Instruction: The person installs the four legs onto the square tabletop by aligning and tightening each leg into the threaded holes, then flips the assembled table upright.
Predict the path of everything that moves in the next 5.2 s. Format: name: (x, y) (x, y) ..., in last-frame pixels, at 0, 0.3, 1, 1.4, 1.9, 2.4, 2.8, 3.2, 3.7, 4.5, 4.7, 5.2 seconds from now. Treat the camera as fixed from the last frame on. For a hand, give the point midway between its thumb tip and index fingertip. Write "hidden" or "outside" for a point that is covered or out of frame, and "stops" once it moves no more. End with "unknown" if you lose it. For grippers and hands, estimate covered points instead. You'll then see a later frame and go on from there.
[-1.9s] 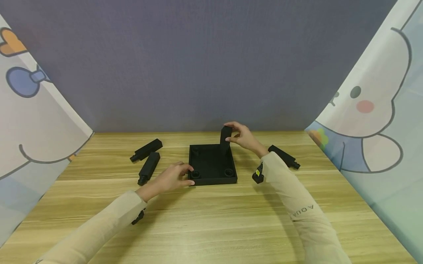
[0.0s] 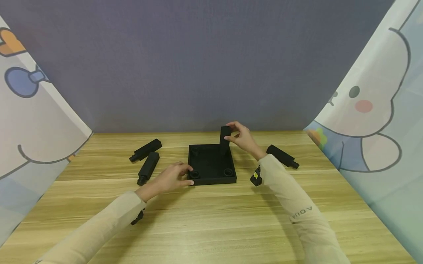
right hand: (225, 131) (225, 132) (225, 131) (225, 131) (225, 131) (225, 131) (225, 131) (225, 131) (231, 133) (241, 140) (244, 141) (255, 144)

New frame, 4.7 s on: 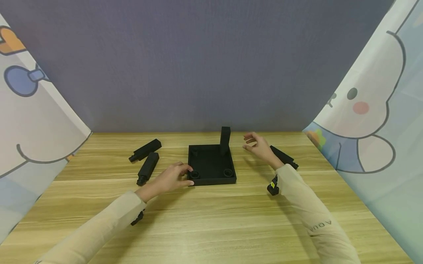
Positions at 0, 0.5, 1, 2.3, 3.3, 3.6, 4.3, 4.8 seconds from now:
right hand: (244, 142) (254, 144) (265, 145) (275, 151) (277, 150) (279, 149) (281, 146) (282, 143)

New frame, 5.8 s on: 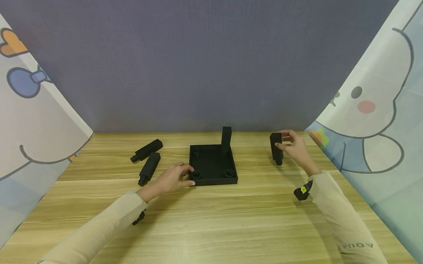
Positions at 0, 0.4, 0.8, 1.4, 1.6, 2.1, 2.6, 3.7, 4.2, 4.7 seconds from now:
black square table leg: (277, 148) (271, 149) (263, 150) (252, 152) (248, 152) (239, 154) (233, 158) (230, 162) stops
right hand: (280, 139) (274, 140) (267, 142) (257, 144) (253, 145) (243, 148) (237, 151) (235, 157) (232, 156) (231, 158)

